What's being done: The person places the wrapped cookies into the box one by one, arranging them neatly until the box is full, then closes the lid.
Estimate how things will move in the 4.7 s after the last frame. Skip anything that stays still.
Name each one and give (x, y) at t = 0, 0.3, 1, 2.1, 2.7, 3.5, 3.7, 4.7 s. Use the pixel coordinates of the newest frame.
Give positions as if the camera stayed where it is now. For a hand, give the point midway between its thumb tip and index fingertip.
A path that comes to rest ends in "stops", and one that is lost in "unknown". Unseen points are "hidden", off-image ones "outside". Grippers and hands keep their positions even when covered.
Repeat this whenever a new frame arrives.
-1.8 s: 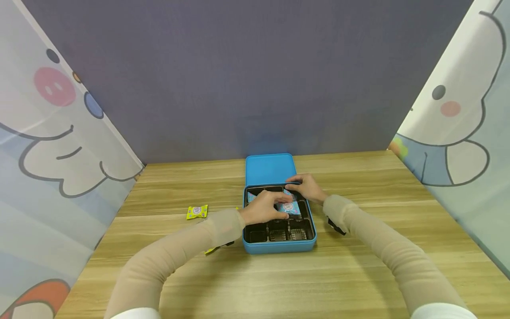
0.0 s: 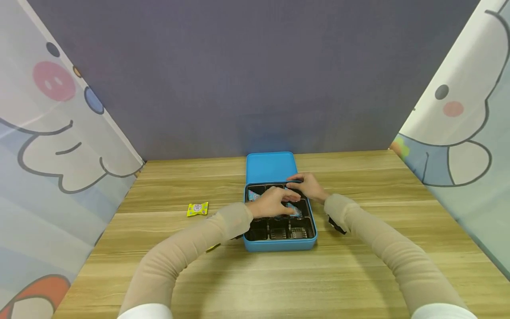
left hand: (299, 207) (292, 201) (268, 190) (222, 190) (201, 196) (194, 210) (197, 212) (199, 210)

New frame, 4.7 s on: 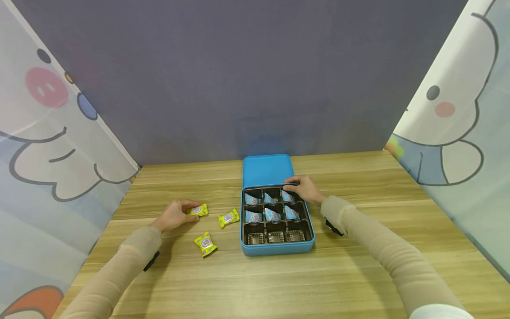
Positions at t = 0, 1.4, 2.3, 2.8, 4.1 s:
yellow wrapped cookie: (199, 210) (221, 203) (233, 210) (238, 214) (250, 230)
left hand: (196, 215) (220, 207) (231, 216) (237, 220) (250, 235)

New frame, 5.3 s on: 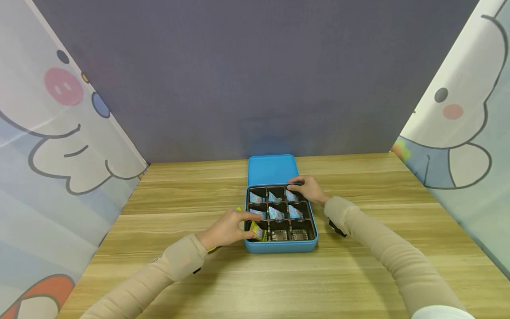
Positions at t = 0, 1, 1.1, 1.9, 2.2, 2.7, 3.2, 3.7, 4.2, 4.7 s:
yellow wrapped cookie: (234, 215) (234, 215) (234, 215) (234, 215) (234, 213) (234, 214) (234, 213) (234, 208) (236, 204) (239, 202)
left hand: (258, 231) (246, 212) (242, 210) (230, 213) (232, 216) (233, 219) (233, 219) (232, 213) (234, 208) (239, 205)

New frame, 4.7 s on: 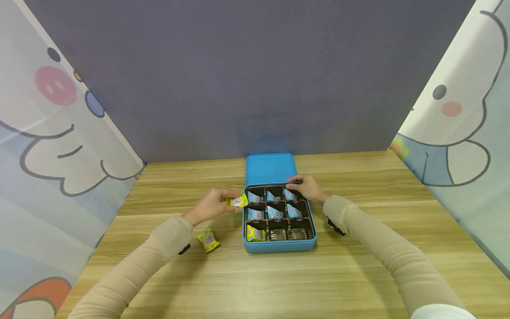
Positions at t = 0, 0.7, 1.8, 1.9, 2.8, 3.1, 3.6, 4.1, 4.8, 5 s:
yellow wrapped cookie: (237, 202) (253, 209) (276, 225) (277, 226) (279, 229) (278, 234) stops
left hand: (237, 204) (253, 213) (277, 230) (279, 231) (282, 234) (282, 233) (281, 233) (279, 230) (244, 222) (230, 226)

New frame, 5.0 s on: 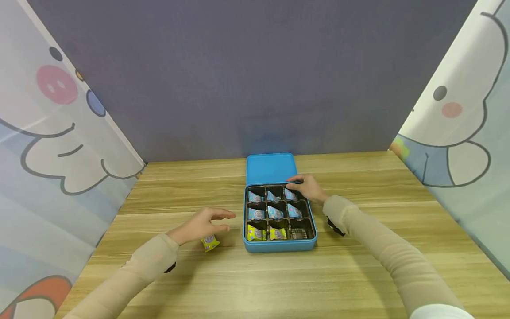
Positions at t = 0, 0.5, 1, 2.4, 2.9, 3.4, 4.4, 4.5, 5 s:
yellow wrapped cookie: (210, 242) (210, 242) (214, 240) (214, 234) (217, 228) (226, 211) (261, 209) (264, 211) (275, 216)
left hand: (230, 225) (212, 239) (211, 242) (212, 241) (216, 234) (224, 216) (262, 213) (264, 214) (276, 219)

